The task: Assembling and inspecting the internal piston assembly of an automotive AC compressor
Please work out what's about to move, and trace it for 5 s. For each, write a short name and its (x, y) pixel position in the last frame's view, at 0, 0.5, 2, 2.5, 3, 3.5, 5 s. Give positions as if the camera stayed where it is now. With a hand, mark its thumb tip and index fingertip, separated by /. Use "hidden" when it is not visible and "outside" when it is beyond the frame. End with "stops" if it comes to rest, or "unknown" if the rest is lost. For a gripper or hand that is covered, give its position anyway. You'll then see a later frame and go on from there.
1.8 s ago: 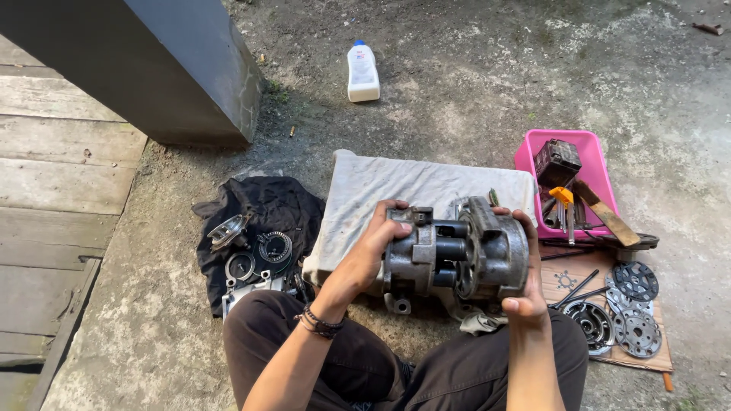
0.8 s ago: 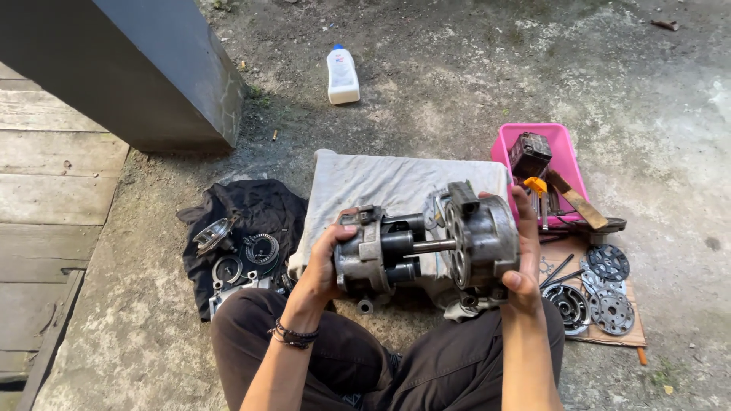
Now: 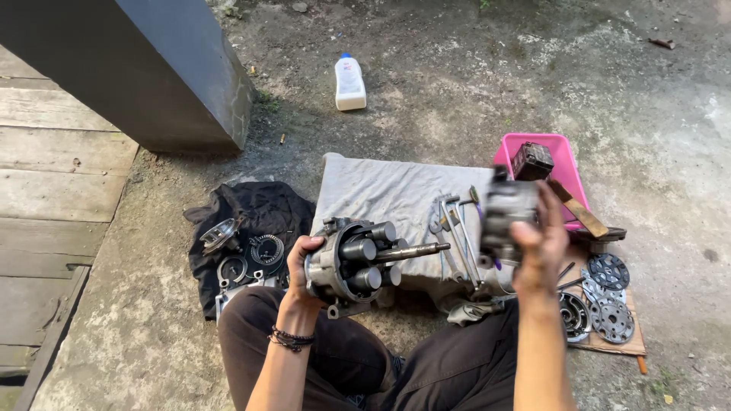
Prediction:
compressor piston assembly with shaft: (345, 263) (346, 269) (378, 275) (392, 280) (388, 279) (385, 289) (329, 263)
round metal cylinder block with bores: (508, 219) (393, 221) stops
left hand: (319, 228)/(340, 227) (309, 242)/(330, 239) (343, 256)/(380, 213) (361, 272)/(385, 230) (357, 270)/(379, 233) (350, 286)/(374, 237) (297, 246)/(331, 245)
right hand: (511, 224)/(535, 178) (390, 246)/(390, 205) (370, 294)/(406, 240) (394, 304)/(420, 255) (385, 301)/(417, 250) (387, 306)/(394, 272) (323, 287)/(336, 223)

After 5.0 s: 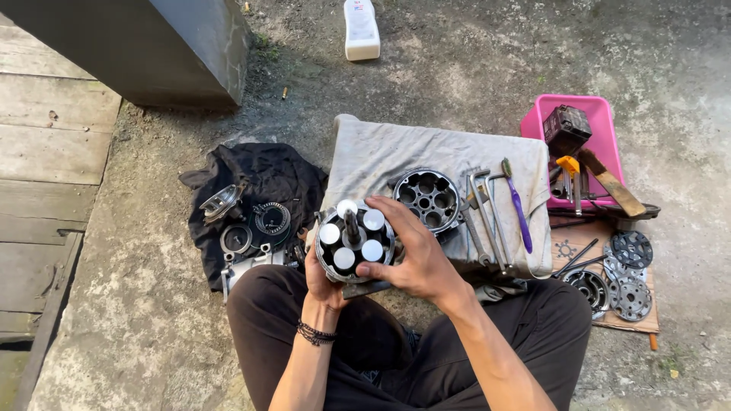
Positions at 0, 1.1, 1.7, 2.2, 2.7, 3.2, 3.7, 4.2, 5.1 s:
compressor piston assembly with shaft: (352, 242) (329, 248) (359, 252) (382, 239) (427, 195) (423, 197) (416, 193) (418, 194) (423, 188)
round metal cylinder block with bores: (426, 201) (438, 182) (499, 183) (513, 187) (513, 187) (513, 187) (497, 181) (500, 182) (503, 252)
left hand: (312, 219)/(351, 218) (297, 234)/(343, 216) (327, 236)/(354, 228) (348, 214)/(383, 212) (393, 168)/(381, 203) (402, 174)/(396, 193) (425, 235)/(390, 175) (425, 240)/(398, 199) (401, 211)/(406, 190)
right hand: (352, 276)/(365, 200) (414, 207)/(448, 140) (474, 202)/(506, 149) (405, 300)/(417, 192) (403, 216)/(461, 162) (403, 222)/(453, 172) (478, 224)/(497, 185) (492, 217)/(506, 204) (483, 289)/(508, 285)

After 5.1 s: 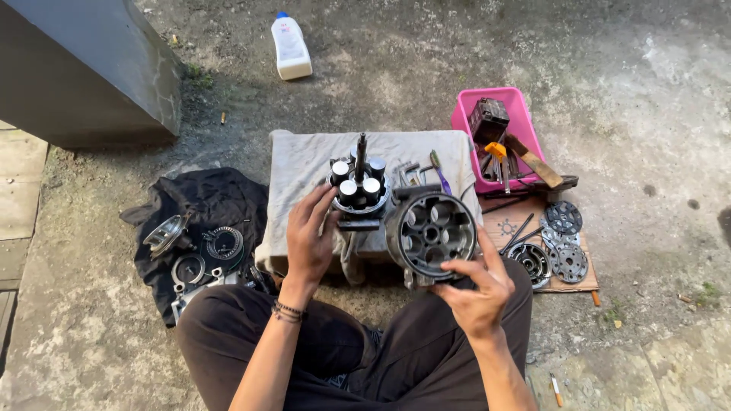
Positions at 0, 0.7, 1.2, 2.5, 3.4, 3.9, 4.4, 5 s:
round metal cylinder block with bores: (434, 234) (358, 237) (396, 251) (427, 247) (415, 251) (420, 247) (407, 252) (385, 256)
light grey cloth: (388, 183) (388, 183) (397, 196) (399, 193) (401, 190) (406, 189) (399, 194) (397, 196)
left hand: (338, 209)/(338, 188) (310, 233)/(356, 225) (349, 240)/(391, 238) (411, 244)/(418, 232) (387, 233)/(395, 232) (405, 248)/(417, 257) (372, 238)/(384, 238) (339, 246)/(368, 241)
right hand: (422, 272)/(443, 264) (442, 259)/(450, 248) (501, 245)/(505, 251) (436, 264)/(452, 205) (435, 271)/(458, 211) (442, 276)/(457, 198) (517, 253)/(527, 237) (493, 249)/(514, 234)

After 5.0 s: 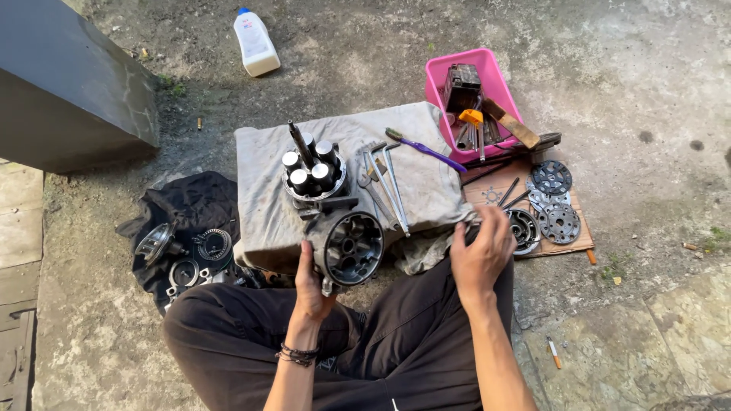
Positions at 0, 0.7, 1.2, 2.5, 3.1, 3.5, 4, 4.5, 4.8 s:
round metal cylinder block with bores: (347, 245) (346, 255) (352, 254) (386, 244) (373, 238) (375, 246) (376, 245) (374, 248) (376, 241)
left hand: (299, 241)/(335, 232) (296, 251)/(335, 240) (302, 238)/(344, 245) (356, 257)/(383, 239) (331, 238)/(360, 226) (327, 242)/(359, 231) (327, 241)/(363, 229) (335, 250)/(367, 235) (343, 249)/(372, 236)
right hand: (458, 225)/(474, 207) (409, 255)/(413, 254) (427, 263)/(435, 259) (398, 263)/(402, 243) (397, 236)/(402, 229) (442, 226)/(443, 230) (426, 252)/(428, 248) (399, 277)/(396, 259) (394, 274)/(393, 248)

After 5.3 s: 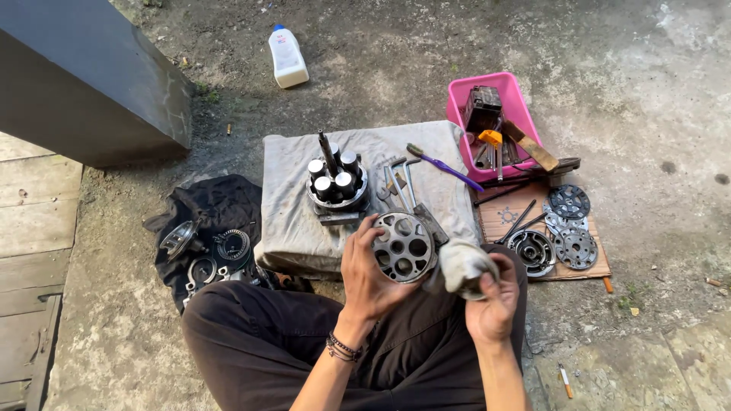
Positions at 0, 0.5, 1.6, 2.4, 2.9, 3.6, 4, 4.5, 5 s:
round metal cylinder block with bores: (402, 247) (393, 239) (398, 244) (411, 265) (404, 265) (440, 277) (432, 273) stops
left hand: (424, 270)/(384, 232) (395, 261)/(379, 229) (419, 264)/(375, 238) (395, 306)/(397, 228) (351, 267)/(391, 252) (415, 286)/(413, 245) (400, 303)/(396, 244) (389, 299)/(391, 242) (386, 296)/(393, 244)
right hand: (483, 279)/(489, 257) (398, 273)/(397, 242) (467, 278)/(466, 260) (401, 330)/(410, 288) (423, 329)/(445, 305) (458, 309)/(483, 254) (448, 306)/(473, 243) (455, 312)/(466, 239) (467, 307)/(472, 240)

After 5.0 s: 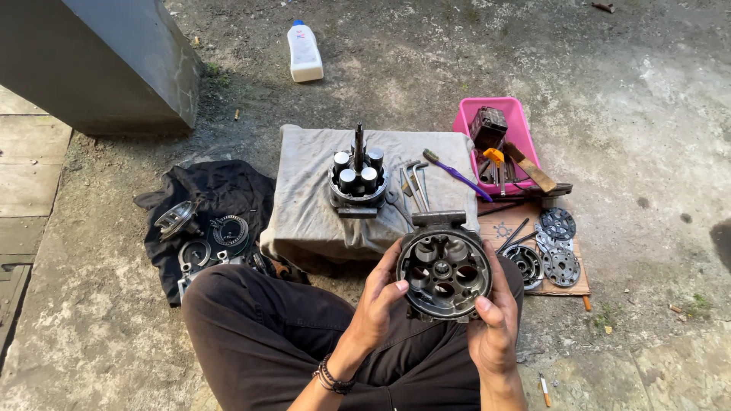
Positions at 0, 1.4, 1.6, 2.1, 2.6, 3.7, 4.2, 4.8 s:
compressor piston assembly with shaft: (358, 179) (358, 179) (358, 179) (358, 179) (358, 179) (358, 179) (355, 182) (375, 183)
round metal cylinder block with bores: (443, 271) (391, 307) (405, 309) (445, 283) (481, 156) (373, 120) (363, 129) (369, 117)
left hand: (402, 289)/(408, 240) (361, 244)/(416, 258) (363, 247)/(421, 257) (389, 252)/(418, 239) (348, 233)/(352, 213) (295, 145)/(324, 122) (335, 165)/(327, 125) (369, 209)/(337, 135)
right hand: (479, 305)/(483, 244) (387, 357)/(410, 350) (395, 371)/(439, 281) (490, 317)/(443, 265) (474, 209)/(486, 146) (378, 166)/(380, 104) (363, 170)/(367, 111) (370, 161)/(380, 105)

